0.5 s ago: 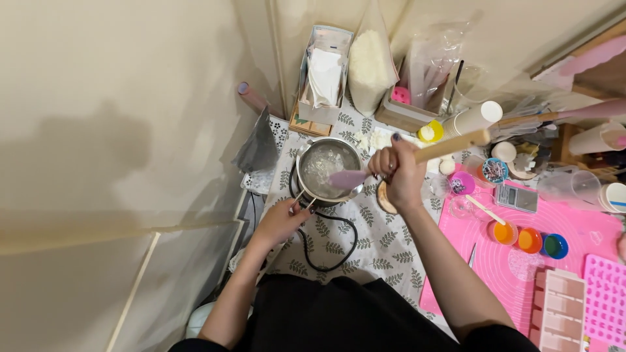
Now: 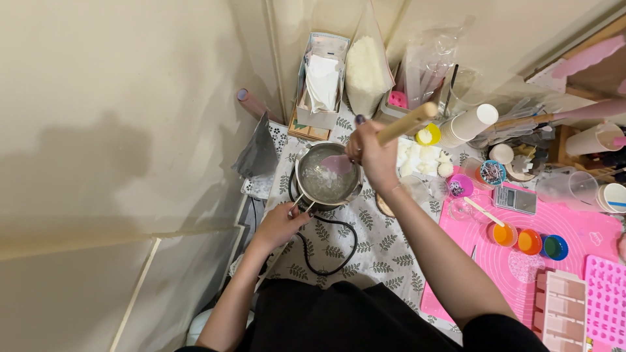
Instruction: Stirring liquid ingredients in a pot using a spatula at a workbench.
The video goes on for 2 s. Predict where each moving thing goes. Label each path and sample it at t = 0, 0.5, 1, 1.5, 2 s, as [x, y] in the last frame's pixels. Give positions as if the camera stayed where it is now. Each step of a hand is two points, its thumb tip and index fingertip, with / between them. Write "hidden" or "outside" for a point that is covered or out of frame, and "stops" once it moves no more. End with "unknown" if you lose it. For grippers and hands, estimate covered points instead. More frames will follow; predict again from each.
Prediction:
pink spatula with wooden handle: [379, 138] [351, 162] [413, 152] [359, 137] [380, 138]
right hand: [362, 118]/[362, 148] [334, 146]/[337, 170] [405, 129]/[405, 158] [339, 119]/[339, 144] [368, 123]/[365, 146]

